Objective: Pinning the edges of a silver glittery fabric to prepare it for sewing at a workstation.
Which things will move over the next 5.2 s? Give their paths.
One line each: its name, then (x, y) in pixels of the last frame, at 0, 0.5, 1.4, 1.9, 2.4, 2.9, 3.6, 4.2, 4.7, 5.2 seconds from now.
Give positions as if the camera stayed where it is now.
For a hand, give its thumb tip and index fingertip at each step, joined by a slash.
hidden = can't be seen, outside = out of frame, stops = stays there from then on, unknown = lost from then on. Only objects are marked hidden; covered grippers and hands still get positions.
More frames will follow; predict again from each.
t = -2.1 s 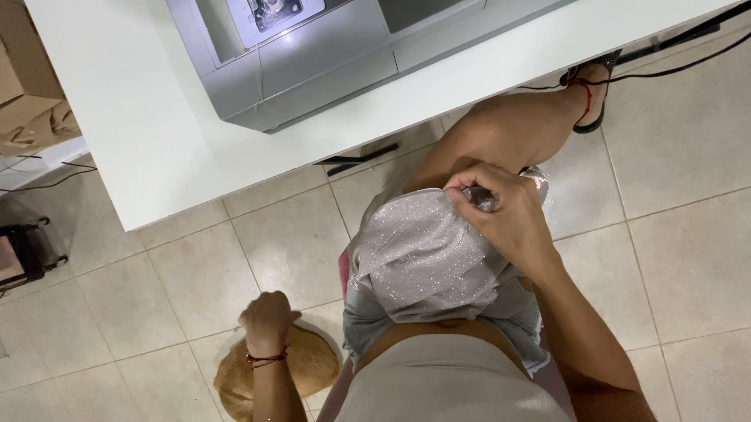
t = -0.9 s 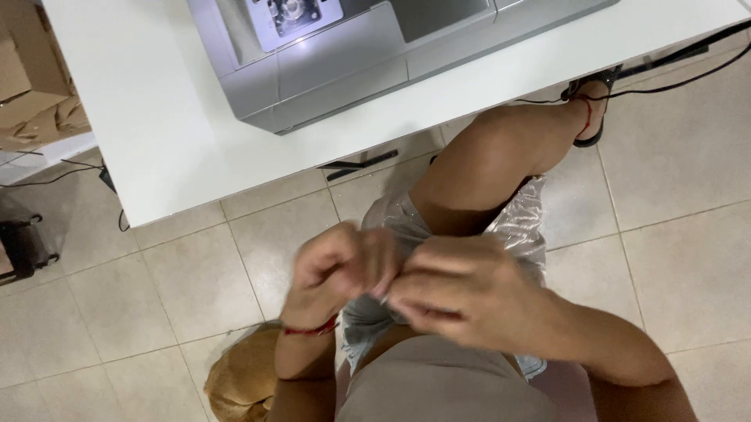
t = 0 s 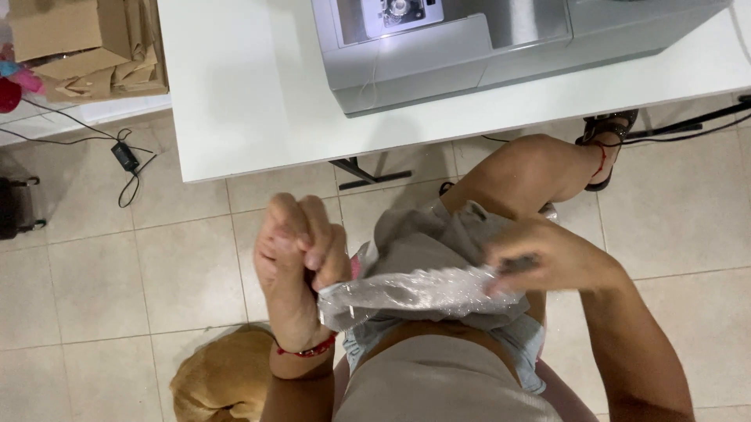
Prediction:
silver glittery fabric: (428, 272) (464, 263) (468, 258) (468, 257) (466, 256) (465, 249) (505, 248) (507, 246) (508, 235) (516, 197)
left hand: (296, 228)/(308, 244) (446, 192)/(443, 206) (432, 188)/(432, 203) (437, 188)/(437, 201) (466, 209)/(464, 214) (466, 206)/(460, 215) (472, 206)/(470, 215) (481, 207)/(481, 208) (470, 191)/(463, 199) (490, 171)/(483, 171)
right hand: (490, 287)/(496, 283) (483, 231)/(480, 210) (466, 224)/(464, 218) (469, 226)/(468, 222) (476, 222)/(480, 210) (465, 240)/(467, 247) (451, 232)/(445, 235) (456, 235)/(448, 240) unknown

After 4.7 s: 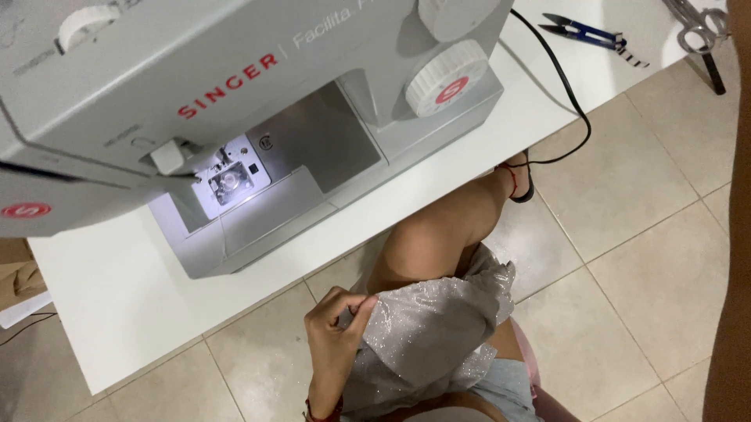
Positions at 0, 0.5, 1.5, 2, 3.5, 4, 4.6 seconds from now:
silver glittery fabric: (425, 332) (412, 299) (379, 377) (387, 370) stops
left hand: (376, 300)/(372, 311) (382, 280)/(375, 282) (341, 326)/(354, 320) (335, 318)/(346, 309) (327, 310)/(336, 303) stops

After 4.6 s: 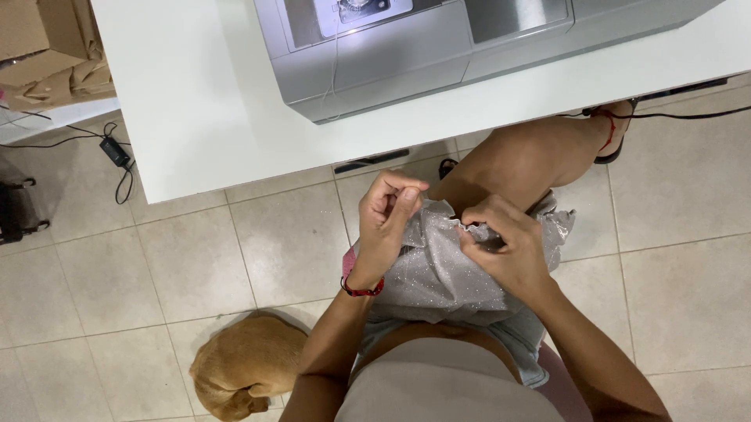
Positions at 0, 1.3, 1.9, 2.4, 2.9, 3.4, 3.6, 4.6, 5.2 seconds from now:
left hand: (412, 189)/(423, 186) (410, 190)/(422, 187) (412, 189)/(424, 188) (412, 186)/(424, 185) (404, 183)/(415, 182) (408, 184)/(420, 183) (406, 183)/(418, 183) (400, 184)/(411, 181) (482, 230)/(481, 215)
right hand: (454, 225)/(459, 224) (463, 230)/(474, 233) (469, 230)/(472, 229) (462, 229)/(466, 223) (471, 230)/(478, 222) (476, 237)/(483, 237) (469, 234)/(473, 228) (475, 235)/(482, 234) (485, 236)/(492, 222)

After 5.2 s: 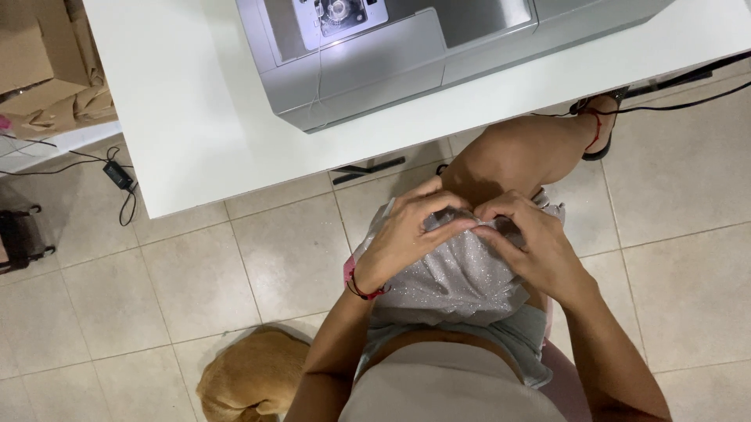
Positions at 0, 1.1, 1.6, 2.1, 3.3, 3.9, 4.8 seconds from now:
silver glittery fabric: (452, 270) (472, 263) (483, 260) (484, 254) (441, 227) (432, 250) (429, 260)
left hand: (471, 225)/(469, 212) (490, 219)/(470, 217) (482, 215)/(486, 217) (451, 204)/(455, 215) (338, 169)/(358, 166) (327, 178)/(352, 177) (415, 202)/(405, 210)
right hand: (476, 232)/(481, 218) (504, 218)/(501, 218) (484, 231)/(482, 230) (494, 241)/(494, 240) unknown

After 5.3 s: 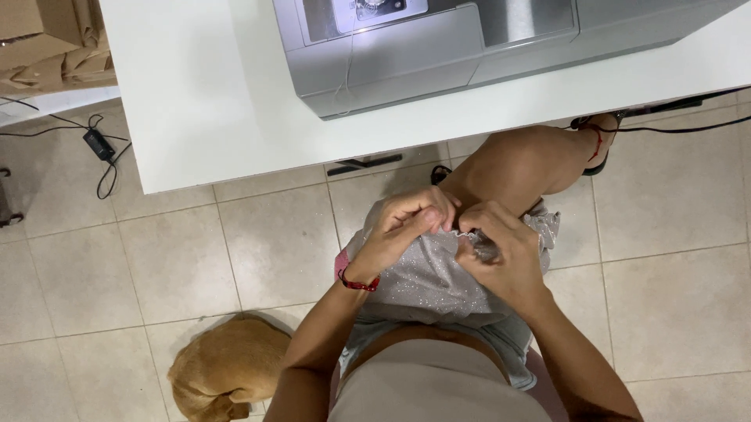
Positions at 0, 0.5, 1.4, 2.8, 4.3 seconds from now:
left hand: (437, 211)/(436, 238) (441, 204)/(443, 227) (452, 201)/(452, 225) (441, 192)/(446, 215) (463, 235)/(470, 226)
right hand: (460, 234)/(460, 231) (465, 230)/(470, 224) (472, 226)/(472, 224) (473, 223)/(473, 221) (476, 237)/(480, 229)

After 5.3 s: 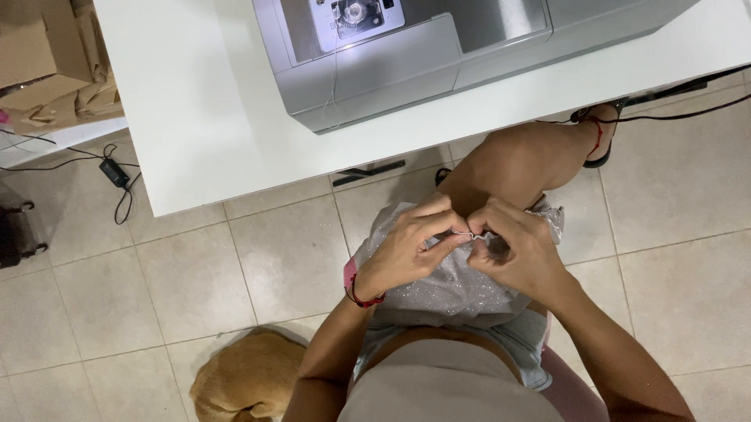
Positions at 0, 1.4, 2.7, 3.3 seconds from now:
silver glittery fabric: (452, 272) (456, 270) (453, 269) (439, 290)
left hand: (465, 237)/(466, 242) (449, 227)/(453, 231) (365, 231)/(366, 229) (386, 266)/(381, 270)
right hand: (474, 238)/(474, 235) (485, 227)/(480, 225) (531, 245)/(534, 240) (425, 251)/(426, 251)

